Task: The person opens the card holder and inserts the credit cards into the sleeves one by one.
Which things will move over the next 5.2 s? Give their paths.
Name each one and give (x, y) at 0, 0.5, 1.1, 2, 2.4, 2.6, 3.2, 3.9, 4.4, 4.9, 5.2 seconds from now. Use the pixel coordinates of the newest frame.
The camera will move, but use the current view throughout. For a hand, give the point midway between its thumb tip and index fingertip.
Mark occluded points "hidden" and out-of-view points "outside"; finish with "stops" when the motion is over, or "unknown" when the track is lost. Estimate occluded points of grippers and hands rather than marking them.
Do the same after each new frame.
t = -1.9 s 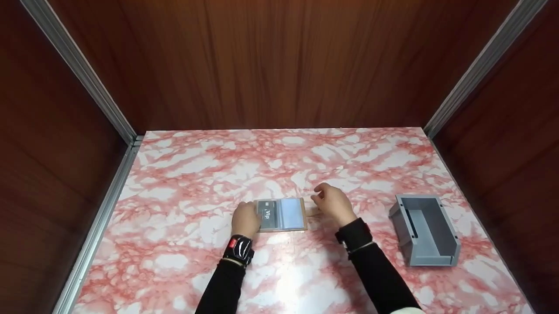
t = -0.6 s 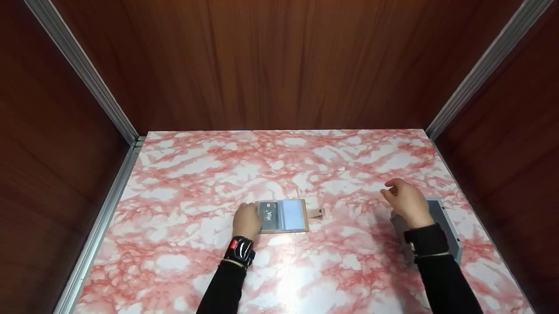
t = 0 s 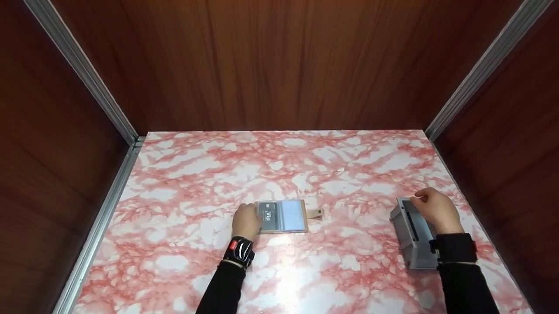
black credit card: (413, 227) (413, 227) (413, 227) (414, 227) (415, 226) (414, 226) (414, 226) (415, 223) (417, 221) (423, 216) (427, 213)
right hand: (417, 194) (422, 207) (421, 213) (420, 216) (419, 217) (419, 219) (418, 220) (420, 217) (426, 214) (437, 209) (440, 206)

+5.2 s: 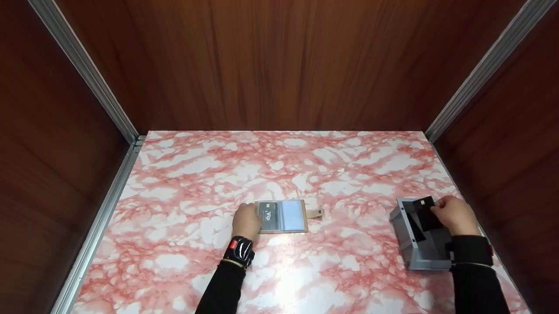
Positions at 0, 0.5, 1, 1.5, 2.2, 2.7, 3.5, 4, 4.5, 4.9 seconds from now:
black credit card: (427, 214) (426, 204) (412, 195) (395, 190) (375, 194) (362, 195) (342, 198) (331, 201) (317, 204) (308, 206)
right hand: (439, 207) (438, 197) (424, 187) (407, 183) (387, 185) (374, 187) (353, 189) (342, 193) (328, 196) (320, 198)

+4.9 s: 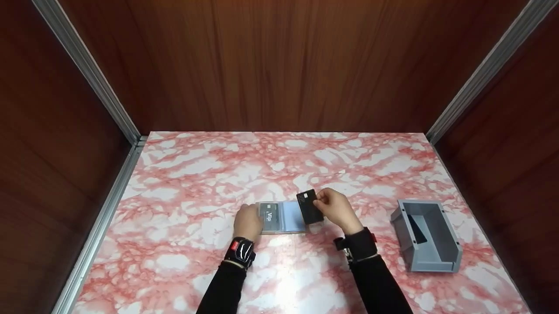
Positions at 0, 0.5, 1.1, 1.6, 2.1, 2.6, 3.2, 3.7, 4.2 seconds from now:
black credit card: (309, 207) (302, 211) (295, 212) (291, 210) (288, 210) (283, 211) (277, 213) stops
left hand: (264, 212) (268, 205) (288, 200) (289, 200) (286, 200) (280, 200) (275, 202) (274, 205) (274, 207)
right hand: (320, 199) (314, 203) (307, 204) (304, 203) (303, 204) (308, 204) (310, 210) stops

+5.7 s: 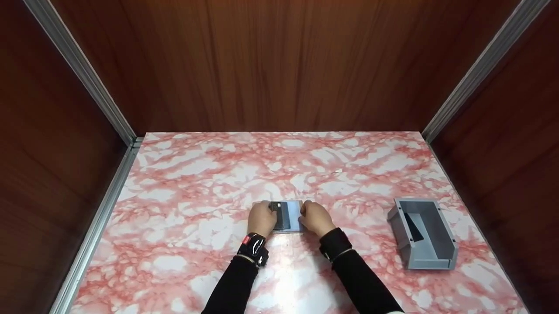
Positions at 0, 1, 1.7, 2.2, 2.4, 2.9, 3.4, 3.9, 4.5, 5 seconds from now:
left hand: (279, 209) (285, 210) (285, 210) (276, 207) (272, 207) (266, 206) (263, 208) stops

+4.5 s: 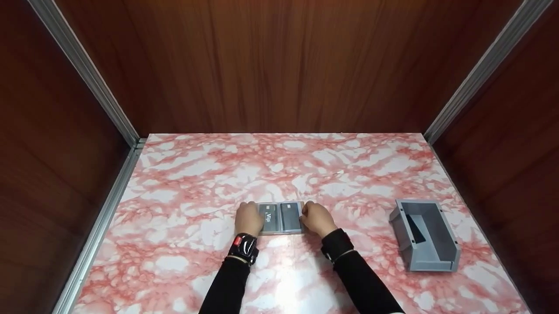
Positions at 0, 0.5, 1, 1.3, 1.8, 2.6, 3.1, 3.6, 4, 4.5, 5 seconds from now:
black credit card: (291, 217) (291, 217) (291, 217) (290, 216) (290, 217) (291, 216) (290, 216) (288, 214) (285, 213) (281, 214) (271, 216)
right hand: (307, 212) (305, 206) (301, 200) (300, 200) (299, 200) (297, 199) (296, 195) (294, 192) (290, 191) (286, 195) (283, 203)

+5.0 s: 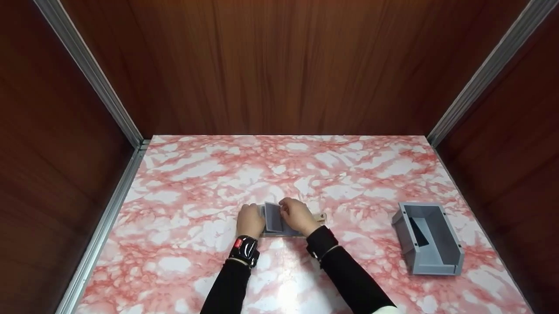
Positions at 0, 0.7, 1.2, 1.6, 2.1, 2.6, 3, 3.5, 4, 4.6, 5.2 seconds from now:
right hand: (285, 205) (283, 213) (283, 214) (283, 214) (283, 214) (283, 214) (283, 214) (293, 209) (315, 199) (346, 190) (384, 188)

